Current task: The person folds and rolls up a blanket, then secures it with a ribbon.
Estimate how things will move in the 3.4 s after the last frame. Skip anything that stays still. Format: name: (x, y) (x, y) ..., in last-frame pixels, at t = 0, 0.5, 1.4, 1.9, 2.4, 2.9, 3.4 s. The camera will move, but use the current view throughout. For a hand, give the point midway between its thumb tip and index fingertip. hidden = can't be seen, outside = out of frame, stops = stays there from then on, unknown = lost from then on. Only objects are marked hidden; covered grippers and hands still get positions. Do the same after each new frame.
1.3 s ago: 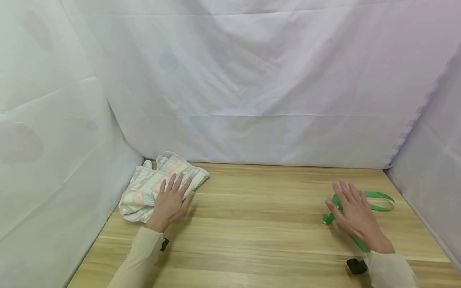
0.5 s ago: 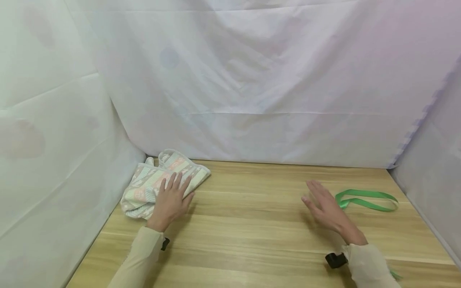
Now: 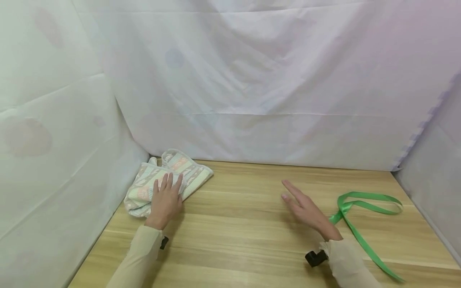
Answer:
pastel striped blanket: (163, 180) (163, 180) (172, 185) (186, 190) (199, 193) (199, 194) (209, 196)
left hand: (179, 186) (172, 185) (204, 190) (225, 198) (238, 209) (240, 209) (206, 188)
right hand: (285, 189) (275, 190) (255, 187) (252, 184) (249, 187) (246, 193) (257, 194)

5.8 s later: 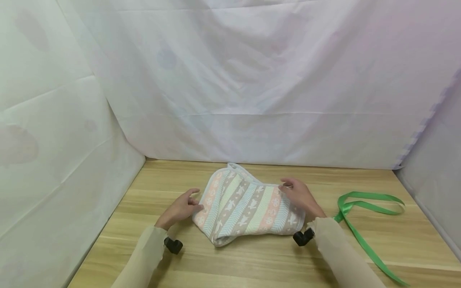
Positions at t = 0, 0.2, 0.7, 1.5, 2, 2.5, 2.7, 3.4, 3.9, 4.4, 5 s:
pastel striped blanket: (245, 206) (245, 207) (247, 210) (252, 209) (252, 215) (251, 215) (254, 213) (262, 208) (264, 208) (266, 222) (265, 221)
left hand: (200, 199) (201, 199) (203, 193) (201, 188) (208, 191) (209, 194) (210, 197) (205, 181) (220, 178) (217, 201) (206, 221)
right hand: (283, 183) (277, 182) (271, 190) (289, 194) (271, 192) (266, 187) (270, 181) (301, 163) (315, 166) (309, 197) (298, 195)

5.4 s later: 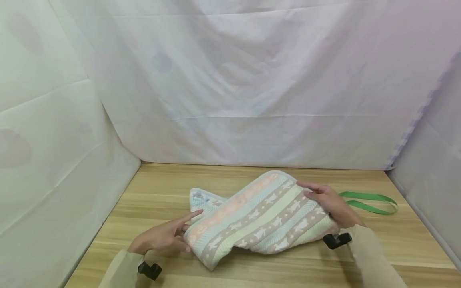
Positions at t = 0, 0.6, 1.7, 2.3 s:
left hand: (196, 231) (192, 220) (169, 205) (171, 214)
right hand: (302, 189) (327, 184) (326, 192) (328, 190)

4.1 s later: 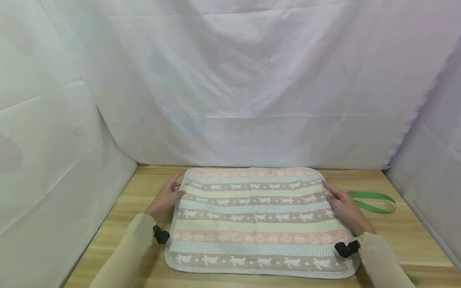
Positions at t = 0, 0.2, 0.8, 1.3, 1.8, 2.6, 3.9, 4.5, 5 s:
left hand: (182, 181) (181, 184) (178, 192) (193, 193) (243, 215) (323, 273) (345, 276) (358, 272) (358, 264)

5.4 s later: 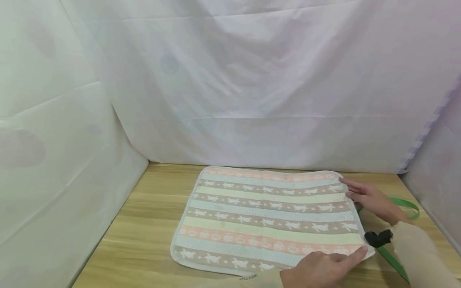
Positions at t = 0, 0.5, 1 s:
pastel striped blanket: (268, 220) (265, 216) (257, 214)
left hand: (360, 271) (331, 250) (288, 231)
right hand: (346, 187) (346, 178) (320, 160)

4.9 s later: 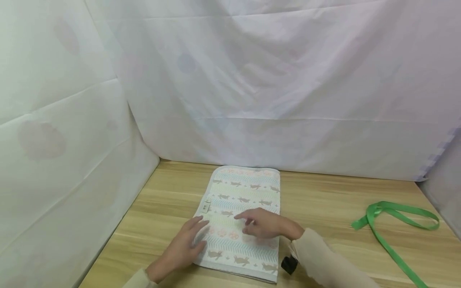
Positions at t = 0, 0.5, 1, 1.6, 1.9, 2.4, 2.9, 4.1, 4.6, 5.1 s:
pastel striped blanket: (239, 221) (238, 219) (237, 219) (235, 217) (244, 219) (243, 219) (242, 218) (242, 212) (245, 211) (246, 210)
left hand: (206, 234) (219, 255) (218, 258) (214, 260) (223, 261) (222, 261) (220, 256) (220, 228) (221, 219) (222, 221)
right hand: (239, 226) (247, 265) (248, 268) (247, 268) (257, 269) (257, 269) (259, 267) (266, 246) (268, 237) (269, 238)

